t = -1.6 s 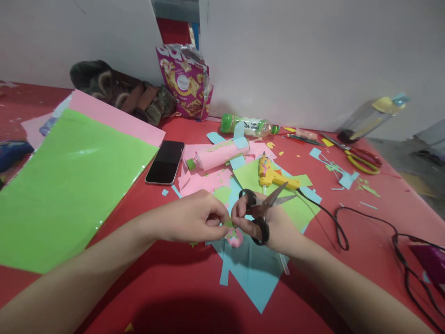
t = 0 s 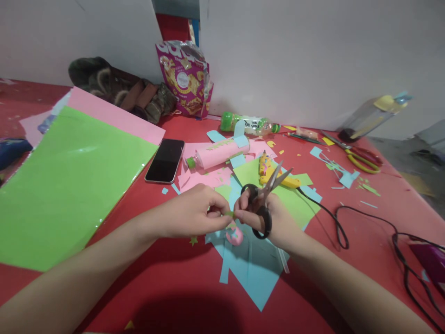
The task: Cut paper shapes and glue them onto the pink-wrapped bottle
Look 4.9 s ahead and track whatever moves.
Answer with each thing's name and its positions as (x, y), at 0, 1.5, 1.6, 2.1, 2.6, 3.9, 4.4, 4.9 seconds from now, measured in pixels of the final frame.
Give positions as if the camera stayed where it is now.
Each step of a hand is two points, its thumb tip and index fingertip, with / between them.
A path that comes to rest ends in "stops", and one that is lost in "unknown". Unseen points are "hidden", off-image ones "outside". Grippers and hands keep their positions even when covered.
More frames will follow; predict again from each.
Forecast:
black-handled scissors: (262, 199) (271, 195) (271, 195) (270, 196) (270, 197) (263, 199) (271, 201) (263, 203)
small green paper piece: (232, 218) (236, 207) (236, 207) (236, 208) (235, 209) (234, 220) stops
left hand: (228, 219)/(215, 229) (235, 207)/(220, 219) (235, 207)/(222, 219) (237, 208)/(223, 220) (236, 209)/(223, 221) (229, 216)/(220, 226) (233, 219)/(227, 229) (229, 217)/(222, 227)
right hand: (229, 217)/(243, 209) (237, 203)/(252, 200) (237, 204)/(252, 200) (234, 207)/(251, 203) (234, 209)/(251, 203) (230, 217)/(246, 209) (235, 220)/(248, 213) (230, 222)/(246, 212)

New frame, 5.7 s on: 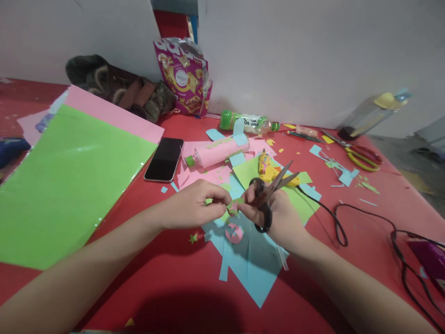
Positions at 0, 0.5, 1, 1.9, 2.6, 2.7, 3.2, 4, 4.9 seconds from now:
black-handled scissors: (267, 195) (274, 191) (268, 189) (234, 214) (234, 218) stops
small green paper piece: (233, 208) (240, 201) (235, 201) (220, 170) (228, 192) (228, 192) (227, 194) stops
left hand: (227, 205)/(228, 216) (240, 197)/(234, 209) (237, 196)/(225, 210) (218, 171)/(212, 183) (226, 191)/(212, 203) (227, 192)/(213, 205) (226, 194)/(212, 206) (225, 194)/(205, 205) (226, 195)/(205, 203)
right hand: (232, 210)/(251, 203) (238, 203)/(255, 197) (236, 198)/(250, 195) (237, 230)/(221, 220) (240, 233)/(220, 228) (242, 233)/(220, 228) (243, 233)/(222, 235) (238, 234)/(230, 243) (239, 236)/(232, 245)

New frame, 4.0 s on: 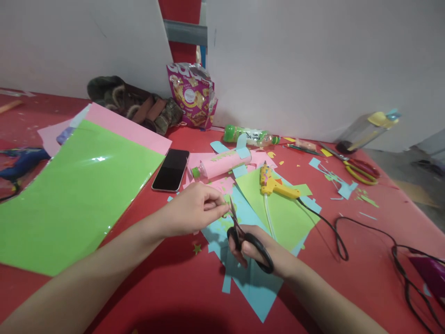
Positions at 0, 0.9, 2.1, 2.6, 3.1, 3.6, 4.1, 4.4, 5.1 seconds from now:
small green paper piece: (228, 204) (229, 205) (233, 210) (234, 211) (236, 210) stops
left hand: (230, 207)/(211, 217) (231, 207)/(212, 214) (233, 209)/(215, 218) (236, 209)/(220, 220) (240, 209)/(229, 221) (241, 208)/(234, 221) stops

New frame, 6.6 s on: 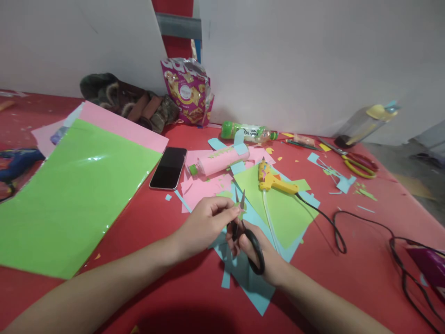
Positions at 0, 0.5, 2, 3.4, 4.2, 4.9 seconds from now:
black-handled scissors: (241, 228) (240, 227) (260, 215) (238, 226) stops
small green paper piece: (242, 210) (241, 209) (240, 220) (232, 198) (233, 203) (234, 202)
left hand: (243, 207)/(236, 225) (242, 205)/(236, 224) (239, 221)/(224, 231) (230, 196)/(225, 208) (232, 202)/(223, 216) (231, 201)/(224, 215)
right hand: (241, 236)/(232, 243) (239, 236)/(233, 244) (238, 223)/(244, 227) (231, 240)/(224, 234) (235, 241)/(226, 241) (235, 240)/(228, 244)

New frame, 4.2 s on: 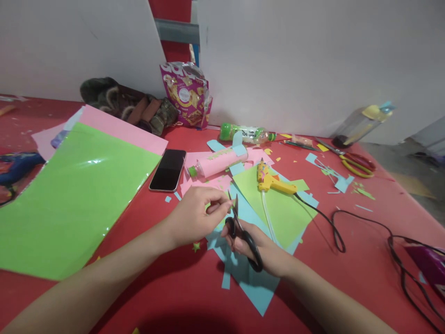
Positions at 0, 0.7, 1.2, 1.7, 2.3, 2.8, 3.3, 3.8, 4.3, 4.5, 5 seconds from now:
black-handled scissors: (237, 227) (238, 227) (237, 227) (237, 229) (236, 230) (235, 230) (235, 231) (237, 229) (260, 212) (262, 214) (256, 217)
small green paper piece: (232, 203) (233, 203) (231, 202) (230, 205) (228, 208) (228, 207) (228, 209) (231, 209) (235, 219) (238, 220) (237, 223)
left hand: (231, 203)/(222, 217) (230, 201)/(223, 216) (230, 202)/(224, 214) (231, 205)/(221, 218) (229, 206)/(215, 221) (228, 207)/(215, 220) (230, 209)/(213, 221) (233, 207)/(225, 221) (236, 211)/(228, 226) (238, 219)/(227, 234) (234, 223)/(220, 233)
right hand: (234, 240)/(225, 241) (234, 239)/(227, 244) (234, 243)/(229, 248) (236, 245)/(227, 249) (236, 247)/(229, 252) (234, 247)/(229, 253) (234, 248)/(229, 253) (237, 244)/(226, 245) (238, 218)/(238, 222) (236, 219)/(241, 227) (230, 226)/(241, 229)

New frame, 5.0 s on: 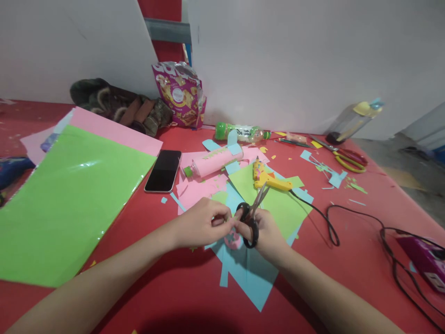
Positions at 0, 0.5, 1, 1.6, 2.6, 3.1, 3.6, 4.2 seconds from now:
black-handled scissors: (251, 214) (245, 210) (230, 222) stops
small green paper piece: (233, 221) (226, 208) (216, 186) (220, 195) (222, 202) (223, 203) stops
left hand: (230, 220)/(217, 232) (224, 206)/(219, 219) (214, 186)/(209, 199) (220, 194)/(216, 207) (221, 199)/(217, 213) (222, 199)/(219, 214) (226, 199)/(220, 217) (227, 198)/(222, 217)
right hand: (226, 224)/(237, 226) (226, 217)/(230, 218) (222, 238)/(221, 225) (229, 230)/(223, 225) (235, 229)/(216, 226) (235, 230)/(215, 226) (234, 231)/(217, 228) (232, 234)/(219, 230)

